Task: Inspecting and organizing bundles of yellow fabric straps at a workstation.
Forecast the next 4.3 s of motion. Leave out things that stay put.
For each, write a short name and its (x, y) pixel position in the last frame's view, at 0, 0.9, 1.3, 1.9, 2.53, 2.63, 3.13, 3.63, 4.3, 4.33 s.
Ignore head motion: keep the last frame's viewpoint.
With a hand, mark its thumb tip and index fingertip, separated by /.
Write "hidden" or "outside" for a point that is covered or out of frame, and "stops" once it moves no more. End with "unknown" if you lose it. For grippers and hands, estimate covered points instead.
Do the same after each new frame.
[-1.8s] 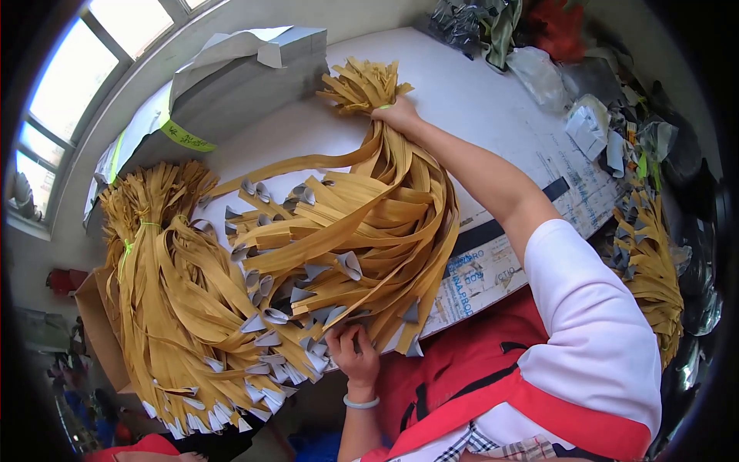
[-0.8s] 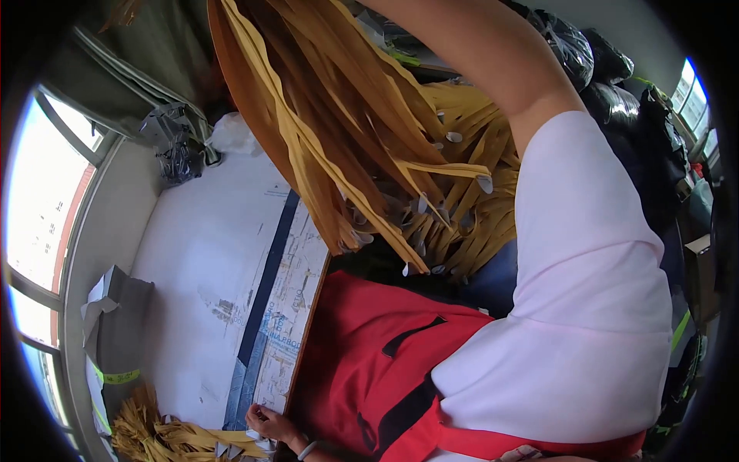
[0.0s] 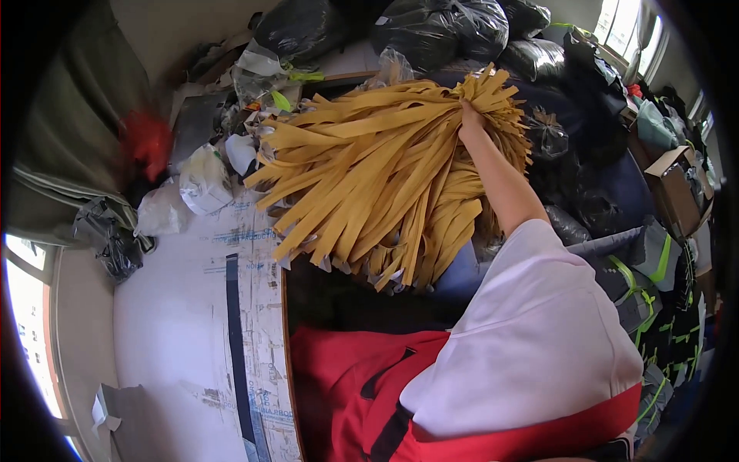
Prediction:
yellow strap bundle with grey tips: (387, 156) (392, 164) (406, 163) (390, 146) (363, 131) stops
right hand: (463, 97)/(470, 114) (439, 101)/(444, 89) (392, 130)/(386, 114) (370, 78)/(364, 66) (259, 375)/(254, 382) (261, 375)/(256, 381) (261, 375)/(257, 380) (222, 461)/outside unknown

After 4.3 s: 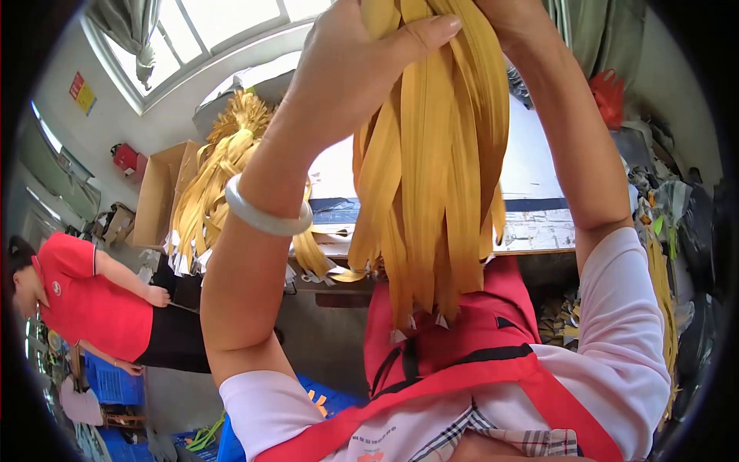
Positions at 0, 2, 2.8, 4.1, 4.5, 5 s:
yellow strap bundle with white tips: (430, 150) (477, 173) (471, 195) (463, 170) (468, 172) (462, 168)
left hand: (451, 18)/(434, 1) (470, 260)/(483, 258) (485, 308)/(491, 313) (412, 226)/(408, 217) (427, 220)/(419, 212) (429, 207)/(427, 207)
right hand: outside (474, 32)/(470, 38) (462, 108)/(472, 99) (505, 217)/(503, 207) (440, 228)/(435, 224) (432, 210)/(428, 204)

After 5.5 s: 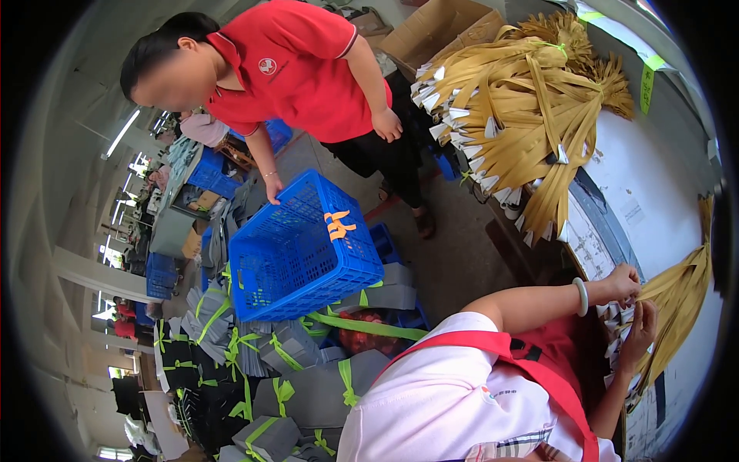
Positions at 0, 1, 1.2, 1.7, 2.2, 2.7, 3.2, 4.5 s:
yellow strap bundle with white tips: (676, 300) (679, 288) (682, 287) (681, 305) (683, 316) (677, 322) (667, 323) (686, 318)
left hand: (637, 292)/(635, 290) (650, 314)/(651, 305) (651, 312)/(654, 306) (639, 297)/(641, 295) (635, 308)/(637, 308) (596, 232)/(598, 229) (589, 303)/(599, 296) (631, 313)/(639, 305)
right hand: (638, 306)/(641, 303) (657, 308)/(655, 307) (657, 309)/(657, 309) (645, 303)/(647, 304) (652, 314)/(647, 317) (645, 350)/(646, 353) (610, 329)/(613, 328) (643, 313)/(642, 316)

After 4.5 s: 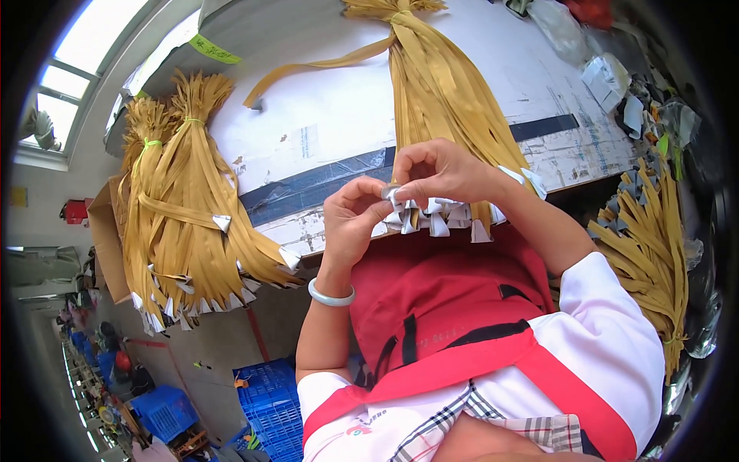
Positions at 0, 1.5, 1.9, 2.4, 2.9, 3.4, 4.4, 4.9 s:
yellow strap bundle with white tips: (445, 104) (446, 111) (449, 111) (451, 106) (451, 105) (453, 110) (446, 124) (454, 107)
left hand: (396, 210)/(390, 196) (417, 200)/(414, 187) (412, 192)/(405, 183) (405, 181)/(401, 174) (407, 186)/(400, 178) (402, 188)/(401, 176) (428, 192)/(421, 184) (394, 173)/(392, 165)
right hand: (398, 202)/(404, 197) (446, 168)/(448, 163) (434, 181)/(434, 173) (418, 186)/(417, 177) (415, 180)/(418, 177) (415, 177)/(418, 176) (495, 389)/(490, 390) (423, 180)/(419, 170)

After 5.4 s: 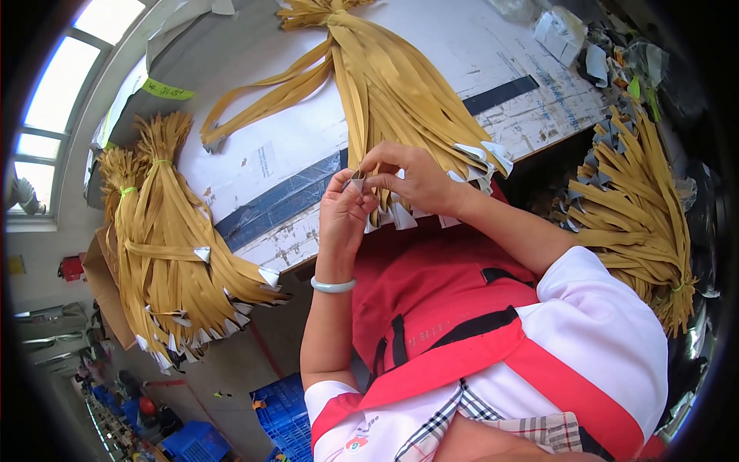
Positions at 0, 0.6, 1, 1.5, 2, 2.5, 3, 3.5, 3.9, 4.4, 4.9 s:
yellow strap bundle with white tips: (393, 98) (386, 89) (408, 82) (426, 89) (413, 93) (396, 97) (395, 102) (393, 96) (386, 95) (388, 93) (353, 118)
left hand: (353, 182)/(349, 172) (363, 174)/(357, 167) (354, 160)/(352, 157) (332, 145)/(337, 148) (342, 175)/(333, 184) (306, 191)/(303, 182) (356, 205)/(350, 202) (354, 203)/(352, 194) (349, 202)/(343, 194) (358, 202)/(350, 194) (377, 186)/(370, 176)
right hand: (372, 186)/(367, 175) (367, 162)/(370, 160) (368, 156)/(374, 152) (342, 151)/(346, 144) (344, 158)/(353, 159) (402, 164)/(411, 165) (382, 189)/(387, 183) (363, 198)/(365, 188) (365, 204)/(367, 200) (355, 182)/(357, 187) (382, 171)/(378, 163)

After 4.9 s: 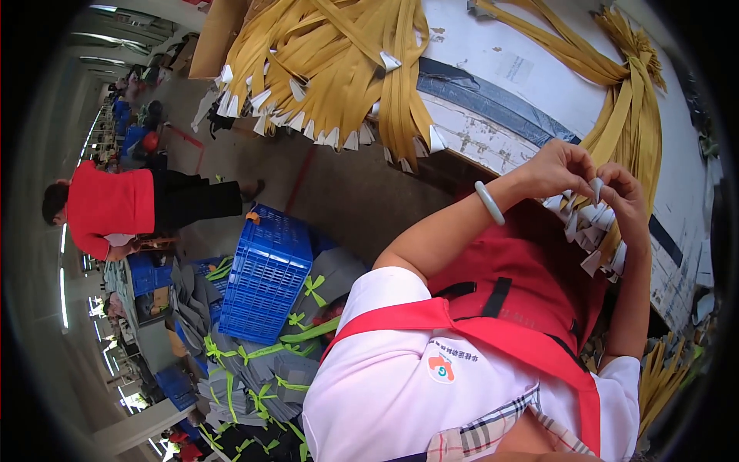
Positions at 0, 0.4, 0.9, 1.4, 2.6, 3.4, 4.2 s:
yellow strap bundle with white tips: (626, 144) (636, 145) (648, 164) (650, 165) (634, 170) (647, 159) (649, 174)
left hand: (590, 193)/(593, 182) (577, 165)/(580, 162) (576, 178)/(578, 176) (566, 166)/(564, 163) (540, 188)/(546, 182) (579, 180)/(581, 174) (557, 143)/(559, 142)
right hand: (601, 190)/(603, 183) (589, 173)/(594, 175) (596, 176)/(593, 174) (598, 167)/(589, 174) (577, 193)/(579, 190) (591, 185)/(595, 189) (600, 168)/(594, 177)

